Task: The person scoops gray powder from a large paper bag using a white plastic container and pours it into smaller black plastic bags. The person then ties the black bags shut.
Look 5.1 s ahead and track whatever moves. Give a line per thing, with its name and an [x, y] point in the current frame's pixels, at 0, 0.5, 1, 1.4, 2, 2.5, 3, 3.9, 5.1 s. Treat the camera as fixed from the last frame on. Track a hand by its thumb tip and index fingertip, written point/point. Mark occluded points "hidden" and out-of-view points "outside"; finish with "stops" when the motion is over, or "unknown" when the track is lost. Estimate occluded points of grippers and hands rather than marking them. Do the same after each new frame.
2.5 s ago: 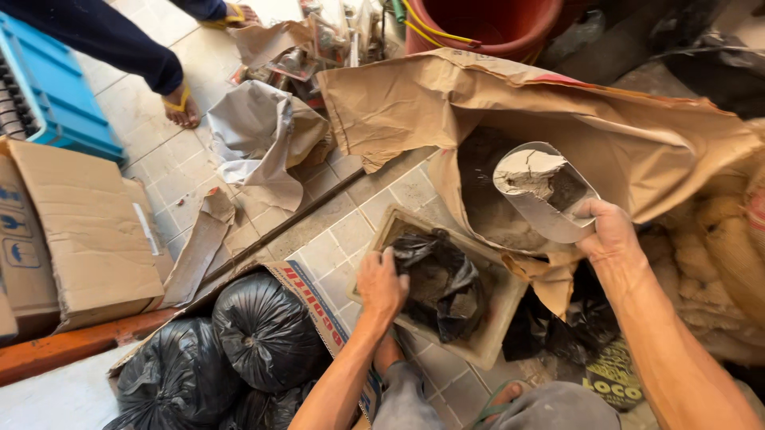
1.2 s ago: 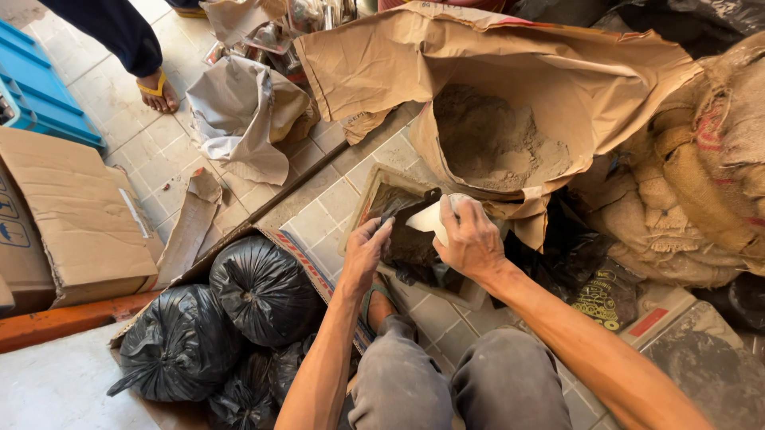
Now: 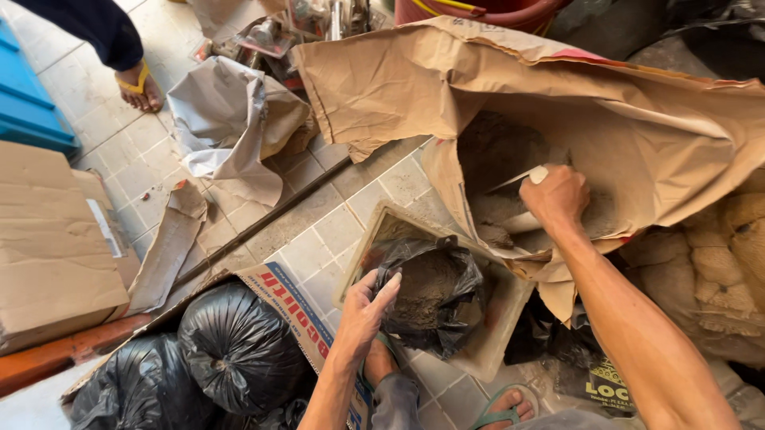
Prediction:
white plastic scoop: [526, 199] [506, 193] [563, 203] [560, 250] [426, 278] [510, 290] [549, 201] stops
black plastic bag of powder: [428, 293] [429, 296] [428, 302] [430, 305] [410, 304] [421, 301] [430, 302] [467, 319] [455, 308]
left hand: [398, 277]/[392, 293] [387, 281]/[391, 279] [389, 287]/[388, 285] [384, 275]/[388, 286] [374, 262]/[391, 268] [367, 262]/[383, 268] [385, 265]/[396, 272] [494, 334]/[469, 338] [405, 270]/[402, 289]
right hand: [537, 187]/[534, 187] [530, 183]/[531, 190] [588, 198]/[609, 209] [594, 246]/[601, 244] [430, 285]/[440, 257] [529, 287]/[561, 253] [471, 290]/[476, 278] [528, 344]/[529, 347] [535, 159]/[546, 133]

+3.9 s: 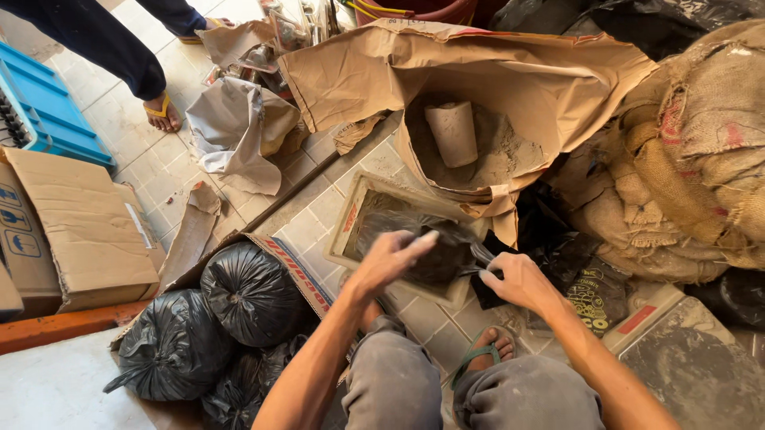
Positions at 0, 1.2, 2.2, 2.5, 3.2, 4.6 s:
white plastic scoop: [452, 133] [452, 133] [440, 83] [429, 91] [461, 148] [517, 139]
black plastic bag of powder: [428, 248] [415, 237] [406, 229] [405, 229] [407, 231] [405, 238]
left hand: [437, 240]/[425, 255] [373, 211]/[373, 228] [362, 218]/[367, 230] [364, 218]/[369, 230] [366, 218]/[369, 228] [359, 205]/[365, 215]
right hand: [484, 271]/[488, 276] [468, 121]/[475, 101] [458, 119]/[460, 87] [465, 119]/[440, 98] [489, 147]/[464, 134] [536, 146]/[550, 147]

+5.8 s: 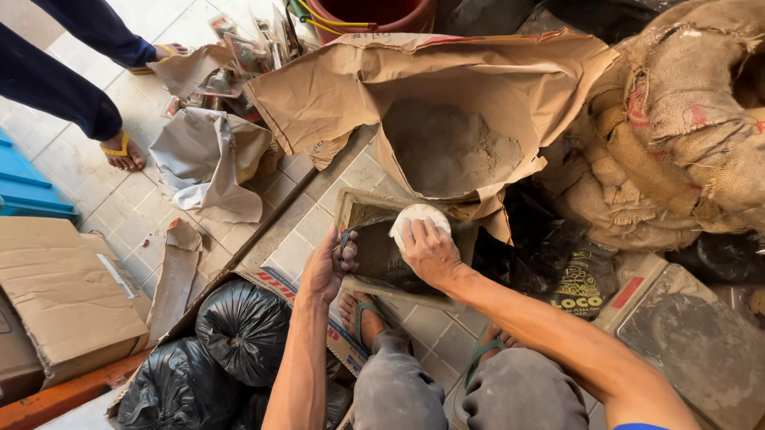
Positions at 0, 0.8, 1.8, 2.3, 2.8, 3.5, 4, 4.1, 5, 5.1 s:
white plastic scoop: [418, 225] [483, 139] [482, 148] stops
black plastic bag of powder: [392, 253] [403, 252] [394, 252] [406, 256] [677, 353] outside outside outside outside outside
left hand: [336, 226]/[355, 233] [415, 242]/[399, 234] [364, 232]/[360, 245] [368, 218]/[363, 229] [652, 279]/[609, 295] outside outside outside outside/[749, 354] [747, 344]/[727, 345]
right hand: [403, 241]/[406, 221] [487, 132]/[519, 123] [427, 251]/[428, 256] [451, 262]/[450, 268] outside outside outside outside outside outside

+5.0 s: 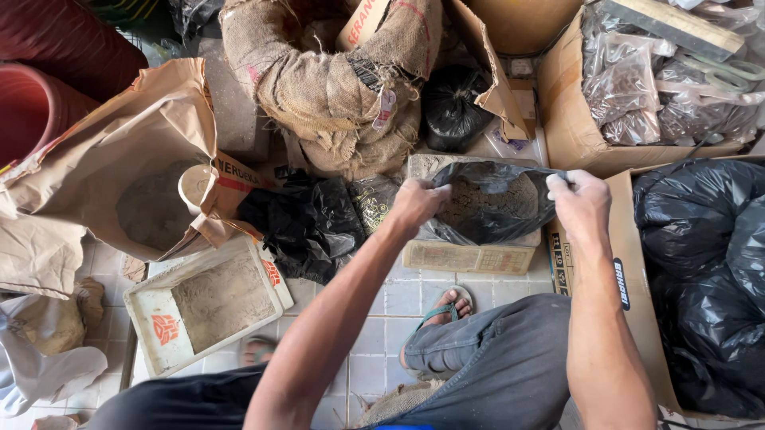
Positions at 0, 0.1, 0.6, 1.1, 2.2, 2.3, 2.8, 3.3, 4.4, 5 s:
black plastic bag of powder: [490, 202] [488, 203] [480, 206] [475, 202] [476, 209] [475, 205] [477, 199] [481, 201] [484, 200] [476, 203]
left hand: [455, 190]/[451, 201] [443, 195]/[439, 205] [489, 118]/[480, 147] [538, 146]/[518, 177] [480, 189]/[473, 183] [476, 186]/[471, 182] [487, 169]/[482, 171] [480, 157]/[469, 158] [484, 179]/[494, 169] [487, 188]/[505, 146]
right hand: [552, 178]/[556, 177] [548, 183]/[553, 184] [537, 204]/[537, 210] [487, 186]/[487, 199] [503, 170]/[496, 169] [487, 191]/[492, 179] [479, 206]/[483, 205] [489, 244]/[494, 242] [491, 173]/[493, 173] [491, 183]/[497, 178]

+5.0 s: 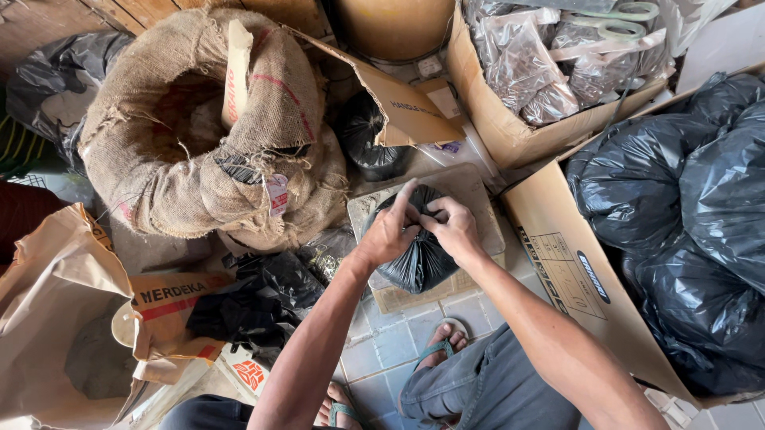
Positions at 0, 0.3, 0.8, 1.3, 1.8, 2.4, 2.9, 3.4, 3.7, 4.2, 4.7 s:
black plastic bag of powder: [412, 245] [416, 244] [417, 239] [419, 239] [416, 246] [417, 241] [411, 237] [420, 238] [369, 266] outside outside
left hand: [416, 230]/[416, 181] [407, 225]/[408, 176] [419, 225]/[418, 241] [381, 233]/[381, 242] [407, 218]/[411, 213] [407, 224]/[407, 227] [401, 236]/[401, 243] [372, 273]/[370, 266] [295, 340]/[310, 336] outside outside
right hand: [422, 217]/[428, 207] [412, 230]/[417, 244] [416, 225]/[416, 233] [445, 225]/[446, 214] [409, 207]/[406, 199] [415, 250]/[411, 236] [411, 220]/[413, 225] [403, 242]/[421, 235] [342, 285]/[360, 286] outside outside

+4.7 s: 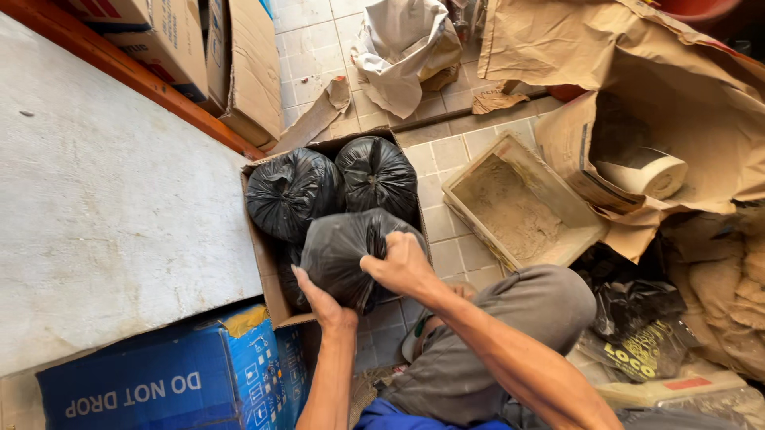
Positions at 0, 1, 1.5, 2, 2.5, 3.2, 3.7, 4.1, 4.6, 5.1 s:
black plastic bag of powder: [356, 258] [376, 262] [375, 264] [377, 262] [380, 261] [386, 265] [450, 242] stops
empty black plastic bag: [628, 299] [628, 299] [628, 299] [628, 299] [628, 299] [628, 299] [628, 299] [628, 299] [647, 270] [726, 326]
left hand: [300, 248]/[308, 246] [321, 250]/[326, 240] [325, 258]/[327, 251] [323, 247]/[332, 239] [328, 254]/[329, 249] [340, 256]/[338, 241] [362, 202]/[361, 177] [715, 309]/[713, 297] [654, 281]/[665, 267] [692, 344]/[721, 343]
right hand: [364, 257]/[380, 269] [359, 262]/[377, 265] [374, 264]/[391, 254] [394, 272]/[425, 255] [407, 261]/[429, 245] [524, 231]/[527, 217] [616, 269]/[644, 275] [645, 275]/[643, 279] [618, 240]/[616, 247] outside

